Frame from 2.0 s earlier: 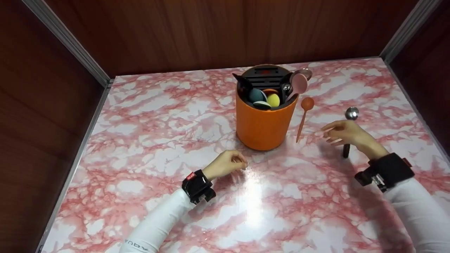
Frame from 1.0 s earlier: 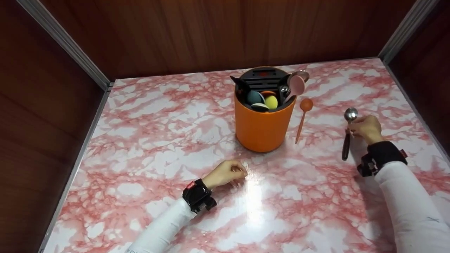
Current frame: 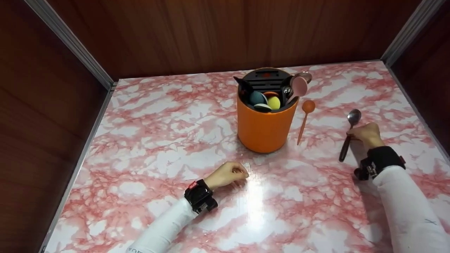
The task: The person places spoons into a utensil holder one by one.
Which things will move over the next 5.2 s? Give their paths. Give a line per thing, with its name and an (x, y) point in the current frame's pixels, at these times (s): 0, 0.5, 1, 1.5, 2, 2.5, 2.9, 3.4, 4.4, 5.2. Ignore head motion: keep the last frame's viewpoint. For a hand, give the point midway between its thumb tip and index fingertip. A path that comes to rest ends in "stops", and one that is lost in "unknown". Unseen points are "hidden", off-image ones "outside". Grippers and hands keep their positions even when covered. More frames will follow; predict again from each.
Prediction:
metal spoon with dark handle: (349, 135) (347, 135) (336, 137) (324, 143) (311, 153) (296, 159) (292, 162) (291, 163) (299, 152) (303, 132)
left hand: (251, 174) (252, 174) (255, 173) (258, 171) (264, 172) (275, 171) (282, 174) (283, 178) (292, 171) (293, 152)
right hand: (350, 130) (350, 129) (339, 131) (327, 138) (315, 147) (301, 153) (297, 156) (295, 157) (304, 143) (306, 123)

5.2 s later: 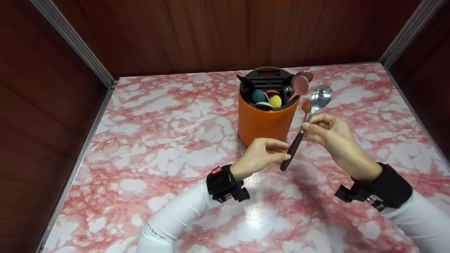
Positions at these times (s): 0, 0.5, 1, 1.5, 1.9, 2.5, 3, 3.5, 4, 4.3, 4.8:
metal spoon with dark handle: (304, 130) (303, 116) (302, 104) (302, 93) (304, 80) (306, 71) (302, 73) (298, 76) (293, 84) (290, 91) (287, 103)
left hand: (294, 150) (293, 137) (293, 127) (289, 121) (281, 127) (275, 134) (272, 136) (270, 136) (269, 139) (267, 140) (265, 143)
right hand: (307, 121) (306, 108) (306, 98) (306, 87) (307, 77) (311, 66) (307, 65) (302, 70) (296, 79) (292, 85) (299, 92)

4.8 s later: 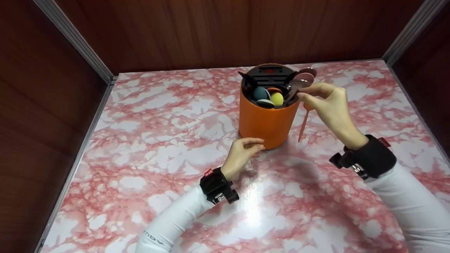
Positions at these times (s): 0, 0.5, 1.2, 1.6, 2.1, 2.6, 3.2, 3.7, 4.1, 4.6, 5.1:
orange plastic spoon: (305, 119) (305, 119) (305, 119) (305, 119) (305, 119) (306, 119) (306, 119) (306, 123) (309, 125) (311, 126) (308, 129)
left hand: (266, 141) (265, 143) (264, 150) (261, 153) (260, 155) (259, 156) (260, 156) (263, 159) (264, 158) (266, 158) (270, 158)
right hand: (302, 90) (315, 92) (318, 96) (316, 101) (317, 108) (312, 114) (309, 116) (306, 122) (311, 122) stops

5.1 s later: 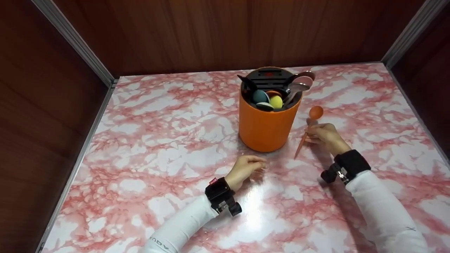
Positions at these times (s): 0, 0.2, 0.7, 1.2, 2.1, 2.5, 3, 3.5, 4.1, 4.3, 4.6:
orange plastic spoon: (307, 132) (305, 133) (301, 139) (295, 148) (290, 156) (289, 158) (290, 160) (292, 160) (295, 154) (296, 151) (296, 150)
left hand: (269, 161) (269, 161) (269, 163) (271, 164) (281, 170) (283, 173) (286, 177) (287, 178) (290, 173) stops
right hand: (310, 127) (307, 130) (303, 135) (297, 143) (293, 152) (291, 154) (293, 156) (295, 155) (297, 150) (298, 147) (299, 145)

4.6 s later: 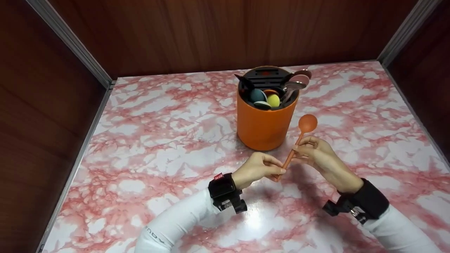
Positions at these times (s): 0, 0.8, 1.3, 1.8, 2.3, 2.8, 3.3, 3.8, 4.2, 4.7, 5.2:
orange plastic spoon: (294, 148) (299, 140) (303, 130) (307, 114) (311, 102) (324, 85) (326, 73) (313, 74) (306, 79) (298, 87) (285, 99)
left hand: (289, 168) (291, 161) (292, 151) (291, 139) (289, 133) (284, 137) (278, 142) (277, 146) (275, 147) (273, 148) (272, 149)
right hand: (297, 143) (301, 135) (307, 124) (311, 110) (316, 97) (328, 81) (329, 71) (319, 70) (312, 74) (302, 82) (303, 88)

